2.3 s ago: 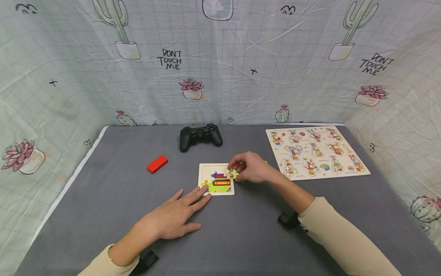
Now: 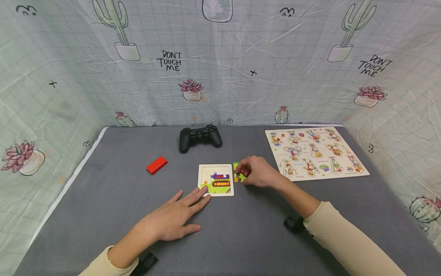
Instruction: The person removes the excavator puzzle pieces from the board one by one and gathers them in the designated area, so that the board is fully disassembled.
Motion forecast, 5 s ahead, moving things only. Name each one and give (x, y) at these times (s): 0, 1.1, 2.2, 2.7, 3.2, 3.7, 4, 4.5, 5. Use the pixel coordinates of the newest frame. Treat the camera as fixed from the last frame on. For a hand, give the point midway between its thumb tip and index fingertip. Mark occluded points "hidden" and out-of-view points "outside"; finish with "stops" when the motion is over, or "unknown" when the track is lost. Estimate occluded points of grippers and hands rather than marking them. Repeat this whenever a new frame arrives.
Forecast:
purple and red jigsaw piece: (216, 178) (216, 178) (216, 177) (216, 177) (216, 176) (216, 176) (216, 176) (217, 175) (225, 174)
right hand: (238, 180) (219, 179) (214, 180) (213, 180) (212, 181) (212, 182) (212, 181) (214, 179) (223, 176)

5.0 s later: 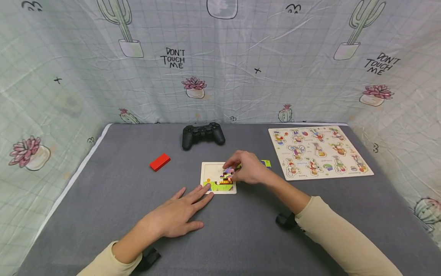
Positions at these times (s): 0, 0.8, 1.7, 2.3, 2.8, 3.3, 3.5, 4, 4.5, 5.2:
purple and red jigsaw piece: (228, 172) (244, 173) (254, 175) stops
right hand: (226, 175) (243, 174) (253, 177) (253, 177) (253, 177) (251, 176) (248, 176) (232, 177) (226, 178) (224, 179)

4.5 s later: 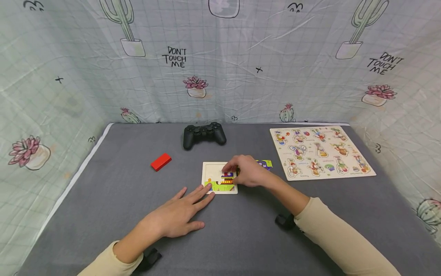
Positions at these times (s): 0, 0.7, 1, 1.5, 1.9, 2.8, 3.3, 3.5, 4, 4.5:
blue, red and green jigsaw edge piece: (229, 176) (228, 176) (228, 175) (228, 175) (229, 175) (241, 172) (253, 171) (257, 171) (265, 173) (270, 174)
right hand: (227, 178) (225, 179) (225, 178) (225, 178) (225, 178) (240, 174) (251, 175) (255, 175) (264, 175) (268, 176)

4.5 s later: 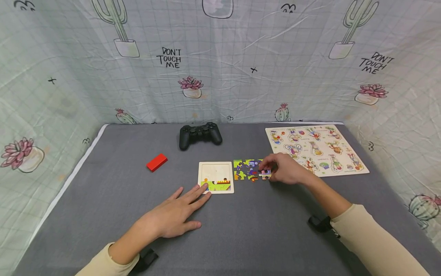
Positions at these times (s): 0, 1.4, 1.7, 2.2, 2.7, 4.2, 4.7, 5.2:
right hand: (264, 175) (263, 177) (263, 177) (262, 175) (250, 171) (207, 186) stops

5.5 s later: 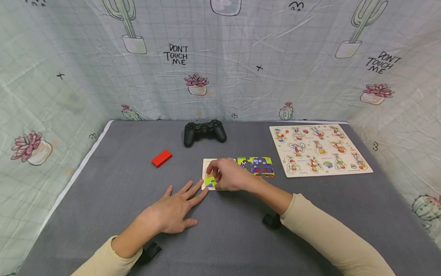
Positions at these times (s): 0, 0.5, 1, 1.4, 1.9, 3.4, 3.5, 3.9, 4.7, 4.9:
green jigsaw corner piece with blue patch: (209, 182) (209, 181) (212, 180) (218, 179) (225, 178) (244, 185) stops
right hand: (211, 182) (209, 182) (212, 181) (217, 180) (225, 180) (245, 186) stops

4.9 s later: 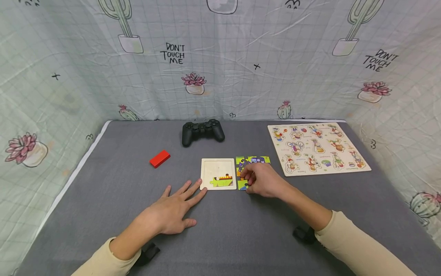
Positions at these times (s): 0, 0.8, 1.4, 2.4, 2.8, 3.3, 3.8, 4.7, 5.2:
lime green jigsaw piece with red track: (218, 182) (218, 182) (218, 182) (218, 182) (218, 181) (217, 181) (219, 180) (234, 178) (243, 179)
right hand: (244, 186) (243, 186) (224, 182) (216, 184) (217, 183) (216, 183) (218, 181) (234, 180) (242, 181)

